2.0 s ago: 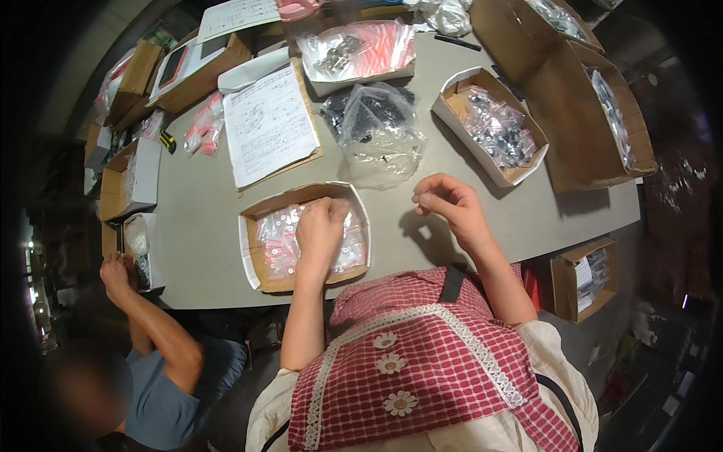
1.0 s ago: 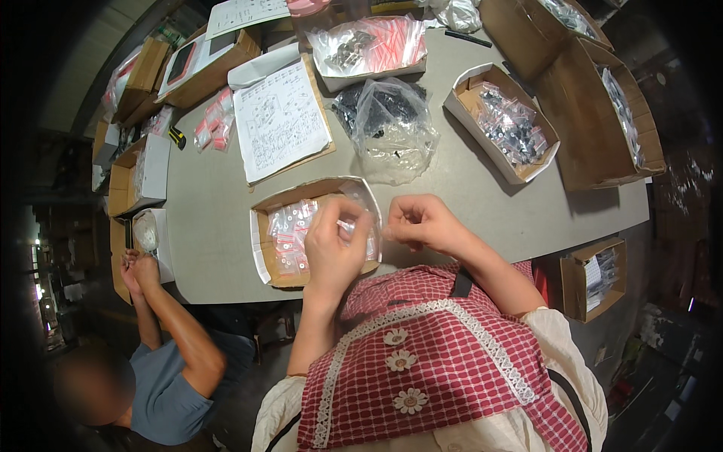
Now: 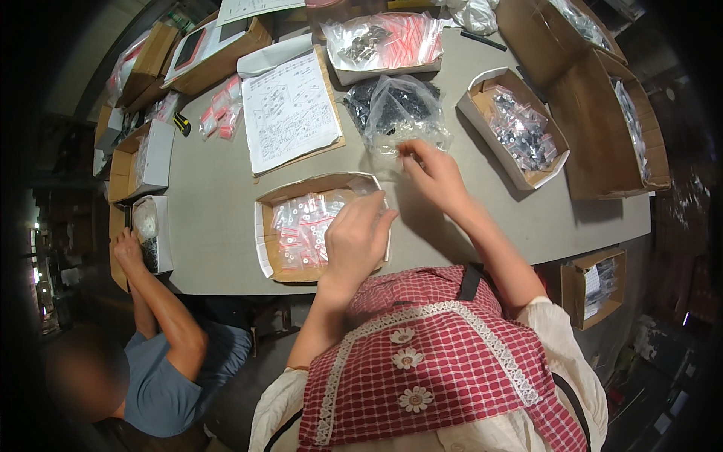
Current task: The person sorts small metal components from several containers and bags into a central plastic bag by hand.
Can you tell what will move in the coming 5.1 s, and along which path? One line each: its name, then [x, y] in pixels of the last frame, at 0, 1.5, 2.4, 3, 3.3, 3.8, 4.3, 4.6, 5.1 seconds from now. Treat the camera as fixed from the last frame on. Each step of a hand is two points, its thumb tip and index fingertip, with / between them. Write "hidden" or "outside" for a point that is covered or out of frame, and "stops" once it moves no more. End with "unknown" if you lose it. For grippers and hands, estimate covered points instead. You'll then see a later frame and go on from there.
small clear zip bag: [382, 210] [407, 210] [400, 210] [400, 211] [402, 219] [421, 232] stops
left hand: [392, 216]/[383, 195] [414, 221]/[403, 196] [407, 219]/[402, 196] [407, 220]/[401, 192] [405, 220]/[401, 187] [385, 213]/[381, 198] [390, 216]/[389, 203] [404, 226]/[407, 213] [411, 227]/[408, 223]
right hand: [404, 165]/[401, 150] [421, 200]/[411, 186] [426, 171]/[424, 163] [428, 191]/[424, 180] [417, 216]/[412, 203] [439, 195]/[437, 189] [431, 242]/[429, 231] [433, 230]/[432, 224] [437, 236]/[436, 224]

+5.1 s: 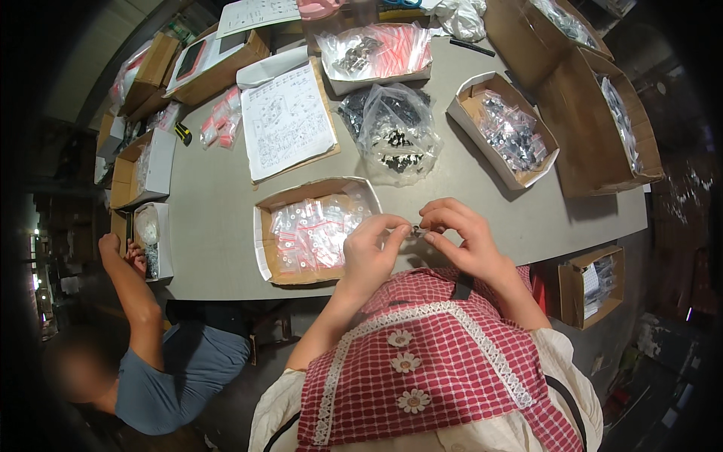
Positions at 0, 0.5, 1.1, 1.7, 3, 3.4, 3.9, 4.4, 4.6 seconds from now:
small clear zip bag: hidden hidden hidden hidden [354, 220] [376, 223] [393, 213] [396, 206] [397, 202]
left hand: [404, 228]/[402, 225] [401, 226]/[402, 224] [402, 233]/[403, 232] [404, 223]/[406, 228] [346, 210]/[347, 211] [371, 224]/[369, 221] [386, 209]/[387, 203] [386, 193]/[384, 196] [390, 198]/[378, 195]
right hand: [430, 235]/[428, 224] [421, 226]/[422, 221] [427, 235]/[427, 239] [423, 230]/[425, 234] [391, 212]/[385, 198] [379, 208]/[380, 207] [399, 206]/[406, 202] [407, 202]/[410, 205] [412, 201]/[418, 207]

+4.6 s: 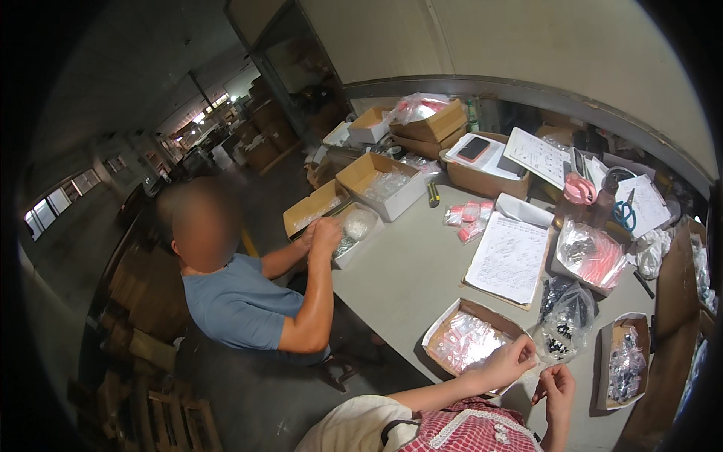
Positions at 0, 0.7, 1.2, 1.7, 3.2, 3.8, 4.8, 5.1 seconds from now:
small clear zip bag: [535, 366] [530, 390] [540, 375] [521, 375] [523, 376] [537, 378] [540, 379] [539, 383]
left hand: [534, 361]/[529, 354] [526, 391]/[525, 385] [527, 386]/[542, 369] [528, 381]/[530, 368] [532, 383]/[533, 372] [534, 388]/[541, 371] [536, 390]/[545, 373] [533, 393]/[543, 379]
right hand: [544, 372]/[544, 378] [535, 388]/[539, 390] [535, 380]/[544, 370] [551, 353]/[552, 340] [559, 375]/[566, 364] [558, 381]/[561, 366] [554, 391]/[556, 367] [552, 395]/[554, 368]

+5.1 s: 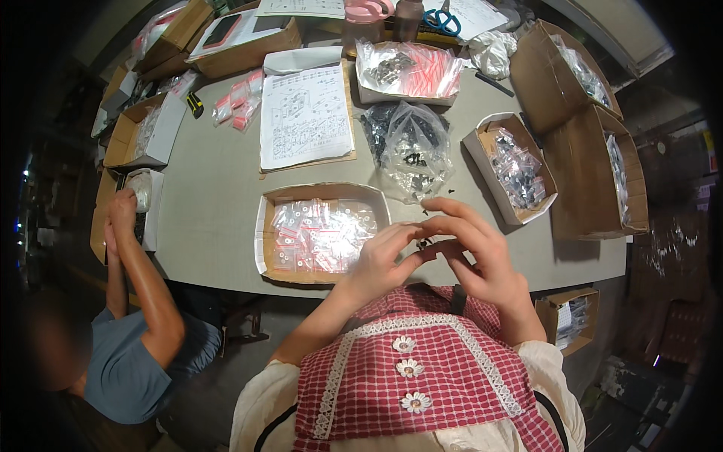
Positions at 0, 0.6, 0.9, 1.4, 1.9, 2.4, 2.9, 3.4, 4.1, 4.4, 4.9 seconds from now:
small clear zip bag: [423, 243] [451, 213] [434, 244] [424, 256] hidden hidden hidden hidden hidden hidden hidden
small clear zip bag: hidden hidden hidden hidden hidden hidden [350, 223] [383, 231] [404, 251] [405, 232] [398, 235]
left hand: [423, 253]/[424, 233] [406, 228]/[415, 220] [423, 229]/[425, 229] [420, 235]/[417, 240] [367, 213]/[353, 205] [358, 214]/[354, 217] [351, 212]/[344, 212] [377, 223]/[373, 221] [400, 243]/[397, 249] [405, 240]/[403, 226] [408, 240]/[405, 219]
right hand: [450, 252]/[430, 224] [457, 230]/[459, 222] [443, 238]/[443, 228] [430, 236]/[430, 245] [490, 193]/[484, 191] [406, 225]/[401, 214] [388, 237]/[387, 232] [401, 233]/[400, 233] [408, 247]/[414, 252] [417, 227]/[426, 224] [456, 201]/[454, 188]

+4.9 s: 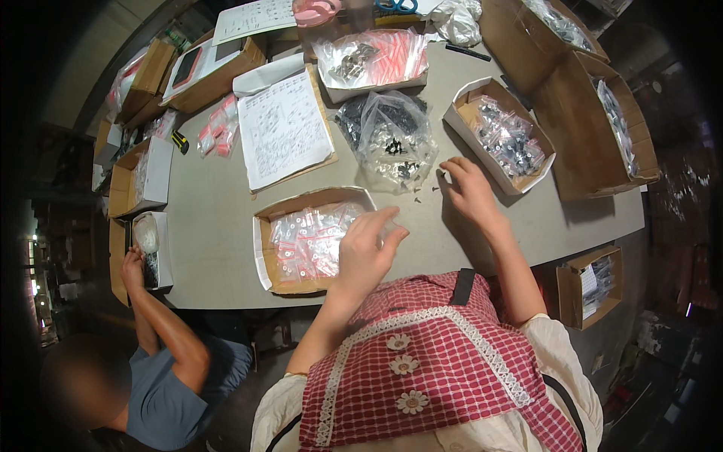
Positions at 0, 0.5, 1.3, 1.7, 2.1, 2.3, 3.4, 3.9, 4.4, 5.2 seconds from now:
small clear zip bag: [390, 229] [394, 230] [392, 231] [393, 227] [392, 222] [399, 226] [369, 222] [349, 244] [355, 252] [413, 246]
small black screw: [435, 189] [428, 202] hidden hidden hidden hidden hidden hidden hidden hidden
left hand: [401, 232]/[394, 212] [408, 232]/[401, 212] [406, 233]/[400, 211] [405, 231]/[400, 209] [397, 230]/[391, 209] [406, 234]/[397, 208] [381, 225]/[377, 204] [356, 236]/[344, 215] [366, 254]/[354, 229] [400, 230]/[401, 232]
right hand: [448, 182]/[444, 169] [435, 203]/[434, 198] [431, 220]/[431, 210] [427, 197]/[427, 186] [413, 207]/[416, 202] [417, 223]/[409, 213] [399, 271]/[393, 263] [389, 289]/[378, 283] [396, 258]/[392, 250] [416, 236]/[412, 224]

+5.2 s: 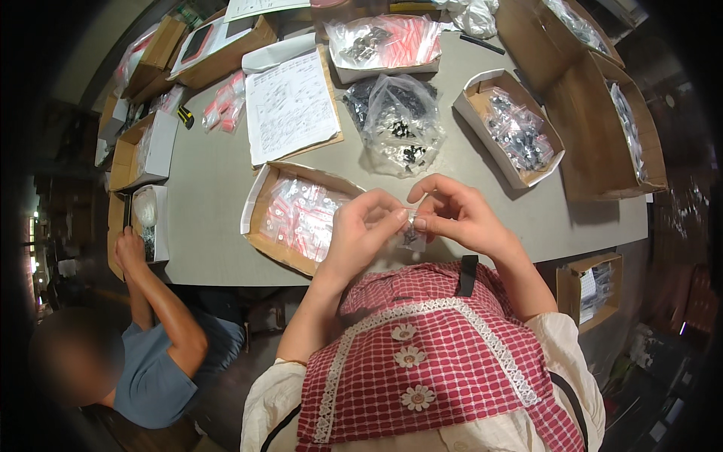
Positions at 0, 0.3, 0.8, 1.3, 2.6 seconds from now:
left hand: [401, 212]/[403, 214] [405, 213]/[401, 219] [406, 216]/[404, 218] [401, 216]/[398, 220] [366, 213]/[362, 207]
right hand: [418, 218]/[415, 206] [414, 216]/[413, 220] [419, 221]/[422, 217] [421, 228]/[423, 225] [381, 221]/[376, 209]

